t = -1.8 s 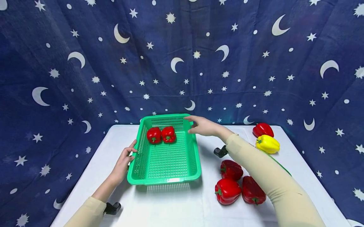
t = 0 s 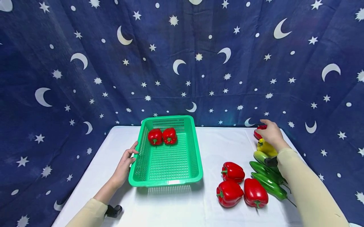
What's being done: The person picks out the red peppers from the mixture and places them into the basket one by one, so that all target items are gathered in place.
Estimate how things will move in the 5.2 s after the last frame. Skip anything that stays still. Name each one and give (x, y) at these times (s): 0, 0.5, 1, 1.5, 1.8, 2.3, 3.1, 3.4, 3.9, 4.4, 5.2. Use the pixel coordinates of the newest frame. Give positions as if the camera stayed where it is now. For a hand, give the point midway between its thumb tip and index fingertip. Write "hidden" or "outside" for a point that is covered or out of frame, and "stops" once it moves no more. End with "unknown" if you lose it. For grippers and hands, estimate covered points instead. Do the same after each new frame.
red bell pepper: (263, 132) (263, 132) (262, 132) (258, 131) (246, 131) (234, 132) stops
right hand: (262, 126) (270, 130) (268, 130) (262, 129) (248, 128) (234, 126) (235, 128) (234, 129) (233, 132) stops

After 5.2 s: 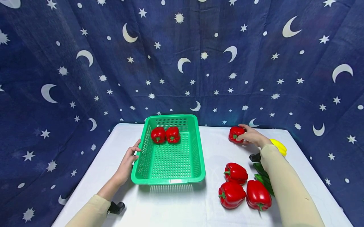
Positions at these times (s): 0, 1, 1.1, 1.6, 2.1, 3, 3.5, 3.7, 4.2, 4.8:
red bell pepper: (237, 135) (231, 126) (230, 126) (219, 124) (208, 126) (181, 129) (169, 132) (165, 132) (158, 141) (159, 150)
right hand: (240, 133) (233, 124) (231, 124) (221, 123) (209, 125) (182, 128) (170, 131) (165, 132) (158, 141) (159, 150)

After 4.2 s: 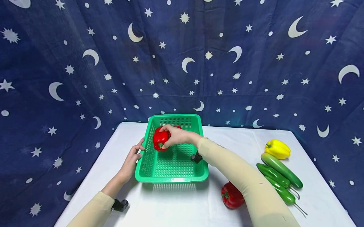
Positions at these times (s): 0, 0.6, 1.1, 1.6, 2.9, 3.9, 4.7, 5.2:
red bell pepper: (162, 140) (163, 149) (163, 151) (162, 150) stops
right hand: (162, 140) (163, 149) (164, 152) (164, 150) (166, 146) (193, 132) (224, 148) (236, 168)

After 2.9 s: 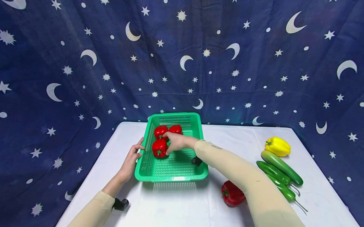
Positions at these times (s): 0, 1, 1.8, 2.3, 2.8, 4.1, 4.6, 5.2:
red bell pepper: (235, 171) (235, 171) (235, 171) (235, 171) (237, 169) (232, 168) (232, 163) (232, 161)
right hand: (165, 145) (192, 130) (223, 146) (235, 165) (238, 170) (236, 166) (235, 164) (235, 163)

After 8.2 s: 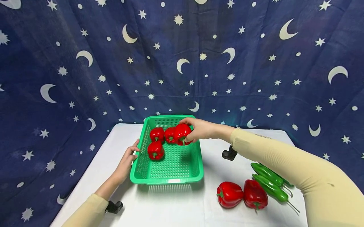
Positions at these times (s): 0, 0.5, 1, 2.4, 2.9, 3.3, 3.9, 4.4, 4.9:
red bell pepper: (183, 134) (176, 142) (174, 148) stops
right hand: (183, 133) (177, 141) (175, 147) (174, 149) (175, 155) (175, 152) (177, 152) (185, 142) (193, 140)

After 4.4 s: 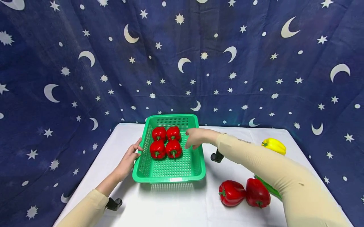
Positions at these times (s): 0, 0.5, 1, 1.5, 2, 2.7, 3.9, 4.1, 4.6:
red bell pepper: (258, 193) (258, 193) (258, 193) (258, 193) (258, 193) (258, 193) (257, 183) (253, 172) (241, 161)
right hand: (187, 141) (195, 139) (213, 146) (226, 152) (234, 166) (251, 184) (254, 184) (250, 174) (239, 161)

